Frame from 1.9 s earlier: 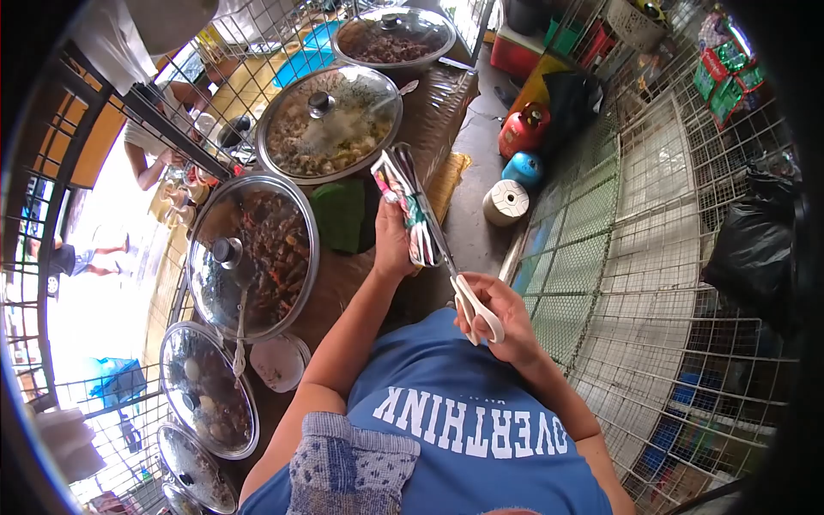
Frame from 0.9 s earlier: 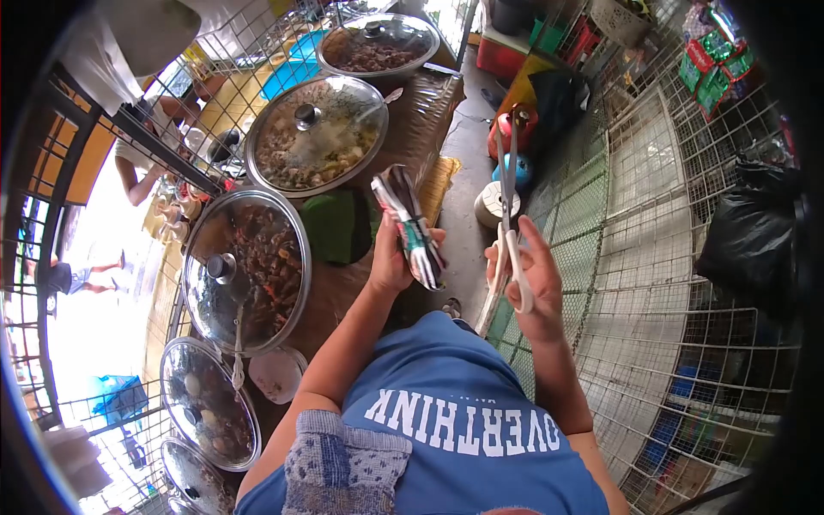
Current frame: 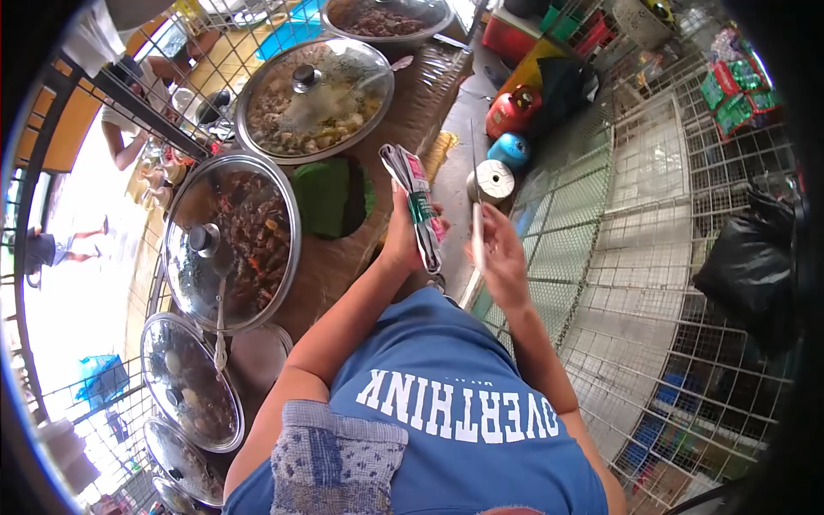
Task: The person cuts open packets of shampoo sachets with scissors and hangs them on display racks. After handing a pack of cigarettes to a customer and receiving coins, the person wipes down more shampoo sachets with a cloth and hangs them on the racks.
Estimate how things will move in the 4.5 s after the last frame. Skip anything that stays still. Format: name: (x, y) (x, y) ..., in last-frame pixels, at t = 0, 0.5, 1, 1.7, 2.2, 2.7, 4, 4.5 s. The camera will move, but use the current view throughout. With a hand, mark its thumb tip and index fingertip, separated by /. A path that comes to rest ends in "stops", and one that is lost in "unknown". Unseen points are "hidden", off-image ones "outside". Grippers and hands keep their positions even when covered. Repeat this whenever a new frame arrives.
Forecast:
white-handled scissors: (476, 206) (455, 266) (445, 253) (525, 187) (383, 203) hidden (346, 183) (346, 183)
strip of pink and white shampoo sachets: (417, 206) (390, 183) (399, 187) (408, 193) (266, 255) (332, 234) (499, 203) (496, 195)
left hand: (388, 189)/(429, 198) (358, 166)/(389, 175) (371, 169)/(397, 176) (370, 176)/(401, 168) (266, 232)/(315, 202) (331, 220)/(358, 208) (436, 124)/(475, 126) (474, 143)/(488, 131)
right hand: (473, 246)/(483, 205) (481, 317)/(461, 267) (454, 298)/(446, 253) (548, 297)/(525, 204) (397, 236)/(392, 218) (371, 222)/(364, 211) (578, 299)/(598, 299) (535, 208)/(537, 175)

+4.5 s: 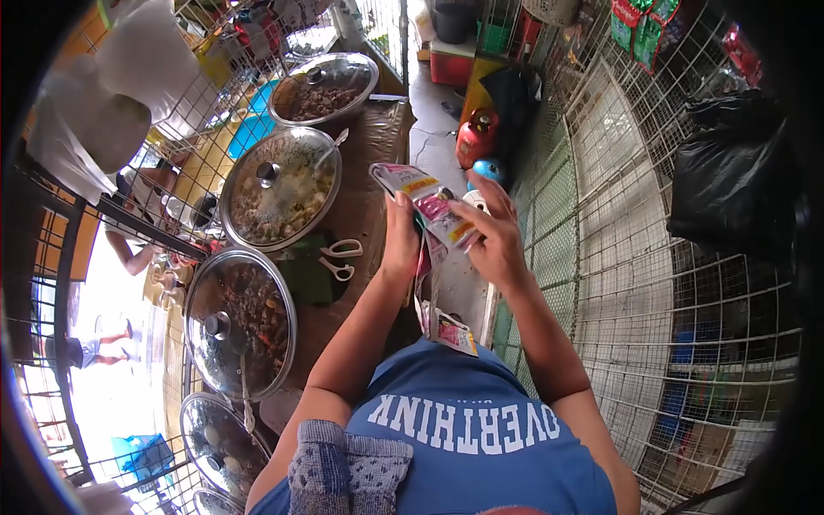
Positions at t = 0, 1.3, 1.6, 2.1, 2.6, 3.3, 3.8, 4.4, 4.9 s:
strip of pink and white shampoo sachets: (433, 229) (458, 227) (451, 234) (464, 236) (464, 258) (452, 255) (476, 240) (466, 268) (465, 267)
left hand: (399, 193)/(414, 176) (422, 201)/(442, 205) (440, 209)/(443, 204) (448, 211)/(438, 200) (484, 206)/(485, 223) (485, 207)/(476, 222) (496, 216)/(485, 221) (488, 230)/(480, 230) (474, 208)/(478, 210)
right hand: (472, 228)/(457, 199) (475, 207)/(474, 200) (476, 213)/(475, 210) (490, 217)/(489, 205) (498, 216)/(500, 210) (493, 240)/(499, 246) (516, 211)/(505, 240) (500, 226)/(497, 234) (500, 247)/(505, 214)

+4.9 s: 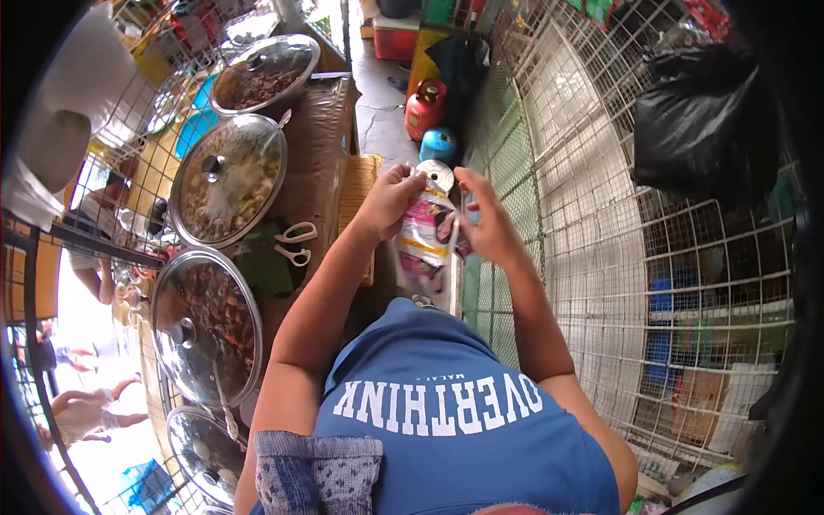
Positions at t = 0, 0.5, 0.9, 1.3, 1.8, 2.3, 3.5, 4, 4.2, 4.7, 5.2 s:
strip of pink and white shampoo sachets: (424, 234) (470, 173) (480, 151) (499, 134) (510, 120) (521, 112) (510, 168) (509, 171) (506, 167) (506, 152) (401, 249)
left hand: (426, 172)/(431, 175) (446, 206)/(436, 204) (458, 221)/(459, 204) (437, 244)/(455, 222) (495, 197)/(476, 169) (480, 160)/(471, 154) (472, 139)/(491, 145) (479, 155)/(487, 146) (478, 154)/(477, 147) (432, 145)/(440, 151) (421, 197)/(454, 171)
right hand: (458, 210)/(459, 175) (502, 165)/(506, 163) (519, 131)/(516, 120) (555, 107)/(542, 97) (543, 105)/(537, 92) (561, 105)/(552, 88) (606, 109)/(566, 89) (588, 99)/(563, 89) (588, 94)/(555, 82) (573, 111)/(548, 99) (416, 258)/(401, 216)

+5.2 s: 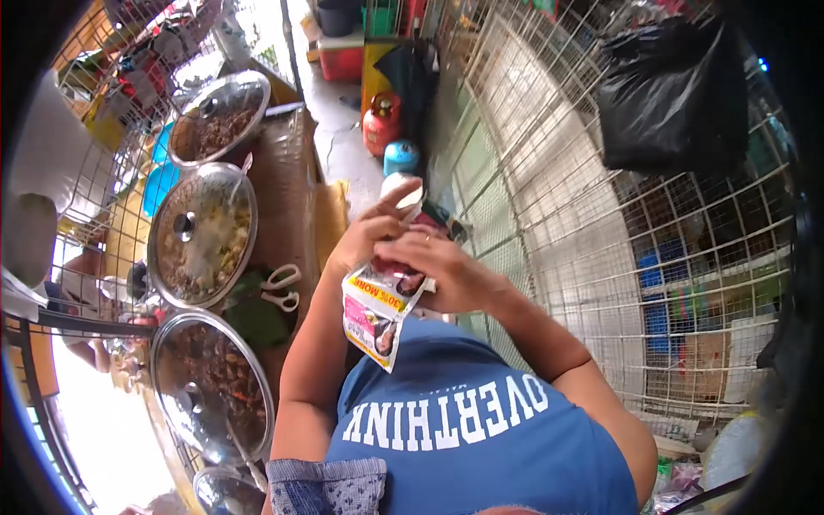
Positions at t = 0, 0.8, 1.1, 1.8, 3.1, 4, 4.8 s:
white-handled scissors: (265, 290) (265, 290) (265, 290) (265, 290) (281, 273) (279, 256) (279, 256)
strip of pink and white shampoo sachets: (390, 283) (373, 253) (367, 243) (370, 225) (347, 286) (364, 354) (359, 376)
green cloth: (254, 310) (254, 310) (254, 310) (254, 310) (254, 310) (323, 352) (356, 318)
left hand: (400, 227)/(427, 193) (346, 204)/(361, 164) (324, 185)/(350, 155) (323, 187)/(335, 160) (323, 302)/(330, 279) (353, 376)/(334, 362) (372, 403)/(349, 388)
right hand: (406, 289)/(385, 252) (408, 253)/(377, 193) (402, 246)/(370, 183) (422, 175)/(416, 168) (289, 278)/(263, 266) (340, 340)/(336, 340) (351, 325)/(335, 330)

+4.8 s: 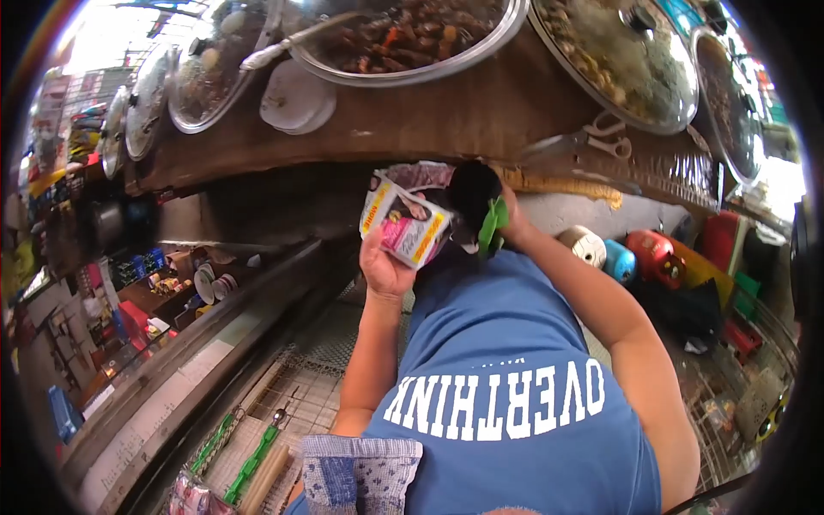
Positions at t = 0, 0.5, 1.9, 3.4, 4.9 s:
strip of pink and white shampoo sachets: (407, 215) (406, 235) (402, 237) (420, 253) (430, 249)
green cloth: (482, 210) (386, 181) (423, 191) (513, 100) (513, 100)
left hand: (368, 228)/(392, 197) (377, 217)/(386, 189) (405, 265)/(419, 241) (419, 237)/(418, 251) (413, 241)/(413, 253)
right hand: (474, 204)/(470, 178) (389, 198)/(388, 173) (437, 199)/(429, 177) (412, 231)/(417, 235) (417, 223)/(424, 222)

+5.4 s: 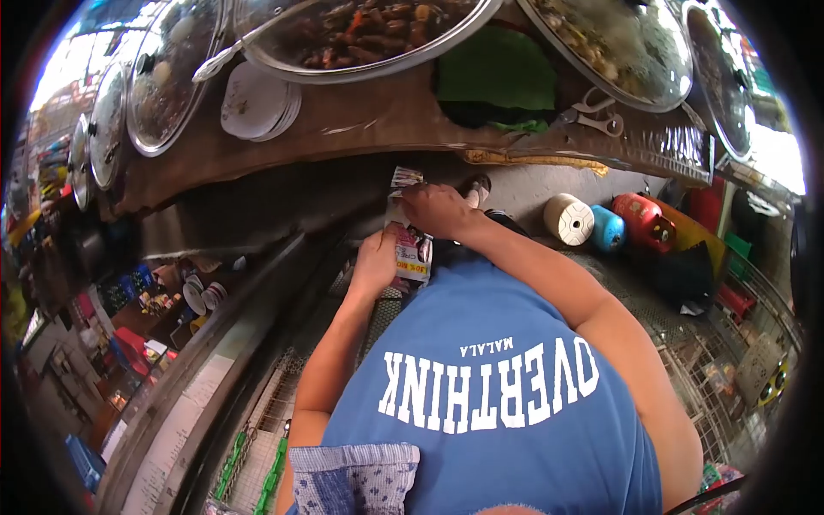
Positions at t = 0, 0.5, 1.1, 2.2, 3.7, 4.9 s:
strip of pink and white shampoo sachets: (411, 245) (373, 232) (417, 236) (392, 197) (372, 200) (500, 247)
left hand: (393, 225)/(400, 240) (342, 227)/(356, 224) (383, 220)/(412, 214) (412, 210)/(414, 200) (357, 201)/(373, 184) (565, 256)/(572, 242)
right hand: (405, 204)/(409, 201) (534, 186)/(534, 182) (436, 219)/(425, 201) (420, 201)/(427, 182) (469, 199)/(454, 191) (525, 172)/(527, 148)

